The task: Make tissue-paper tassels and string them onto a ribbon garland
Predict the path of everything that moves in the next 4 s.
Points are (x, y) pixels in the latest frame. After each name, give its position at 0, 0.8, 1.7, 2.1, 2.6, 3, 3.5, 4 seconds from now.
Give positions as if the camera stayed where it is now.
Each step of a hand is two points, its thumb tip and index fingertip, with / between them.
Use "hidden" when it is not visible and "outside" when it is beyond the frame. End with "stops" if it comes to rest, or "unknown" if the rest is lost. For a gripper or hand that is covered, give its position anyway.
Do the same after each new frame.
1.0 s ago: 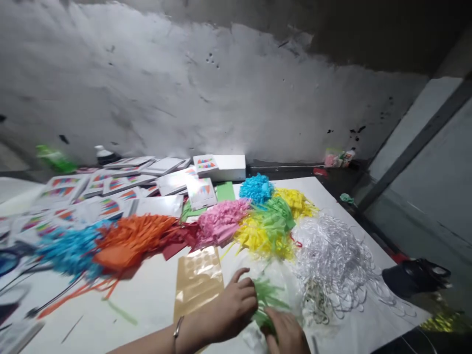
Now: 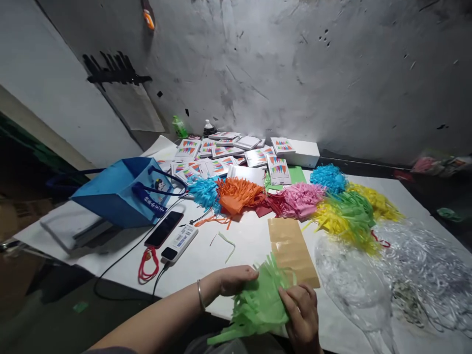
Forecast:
green fringed tissue tassel: (260, 301) (263, 288) (273, 272) (263, 273) stops
left hand: (260, 274)/(263, 290) (263, 281)/(258, 285) (240, 270)/(245, 261) (258, 295)/(261, 291) (253, 289)/(256, 292) (254, 288)/(258, 283) (254, 292)/(257, 289) (252, 285)/(256, 285)
right hand: (292, 304)/(280, 290) (288, 302)/(278, 281) (279, 291)/(272, 283) (272, 297)/(268, 290) (269, 297)/(268, 292) (271, 291)/(267, 289) (272, 293)/(268, 291) (268, 291)/(267, 288)

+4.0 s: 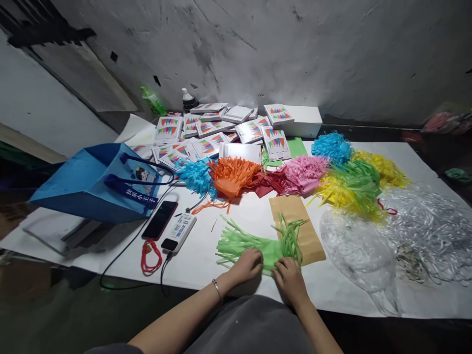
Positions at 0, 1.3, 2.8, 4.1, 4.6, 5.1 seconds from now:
left hand: (258, 265)/(262, 265) (269, 260)/(273, 253) (264, 247)/(266, 248) (262, 241)/(259, 245) (263, 245)/(265, 247) (263, 246)/(262, 248)
right hand: (275, 269)/(274, 266) (280, 258)/(275, 257) (271, 251)/(269, 250) (282, 243)/(280, 242) (271, 247)/(271, 249) (281, 248)/(279, 249)

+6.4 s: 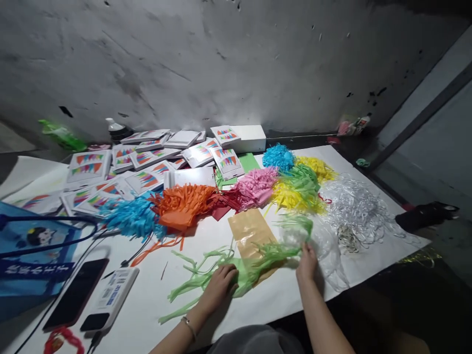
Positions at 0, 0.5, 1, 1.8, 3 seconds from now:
green fringed tissue tassel: (284, 253) (304, 265) (319, 267) (321, 275) (303, 269)
left hand: (236, 282)/(239, 273) (298, 269)/(301, 267) (323, 264)/(313, 273) (311, 249)/(310, 256) (302, 256)/(296, 258)
right hand: (306, 242)/(300, 242) (310, 276)/(302, 275) (322, 268)/(314, 267) (324, 266)/(319, 276) (306, 264)/(301, 271)

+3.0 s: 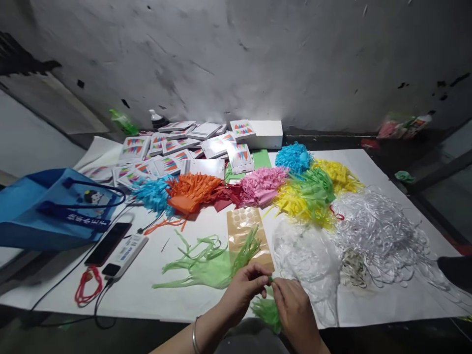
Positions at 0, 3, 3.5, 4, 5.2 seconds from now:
green fringed tissue tassel: (269, 293) hidden hidden (155, 258) hidden
smartphone with red lanyard: (108, 244) (108, 243) (97, 244) (153, 242) (146, 259)
left hand: (271, 278)/(268, 276) (113, 249)/(100, 239) (101, 254)/(81, 242) (149, 264)/(142, 235) (131, 266)/(158, 252)

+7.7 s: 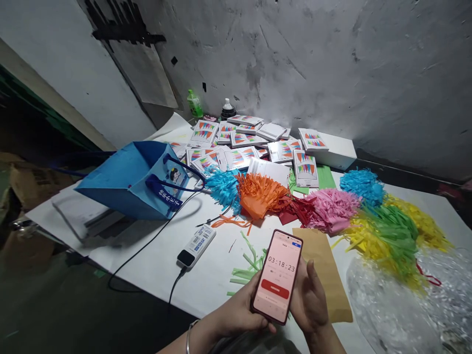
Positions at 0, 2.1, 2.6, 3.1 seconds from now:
green fringed tissue tassel: (266, 263) (266, 263) (266, 263) (277, 258)
smartphone with red lanyard: (277, 277) (176, 231) (175, 231) (178, 225)
left hand: (275, 334)/(278, 268) (163, 254)/(175, 226) (166, 248)/(170, 229) (178, 237)/(179, 231)

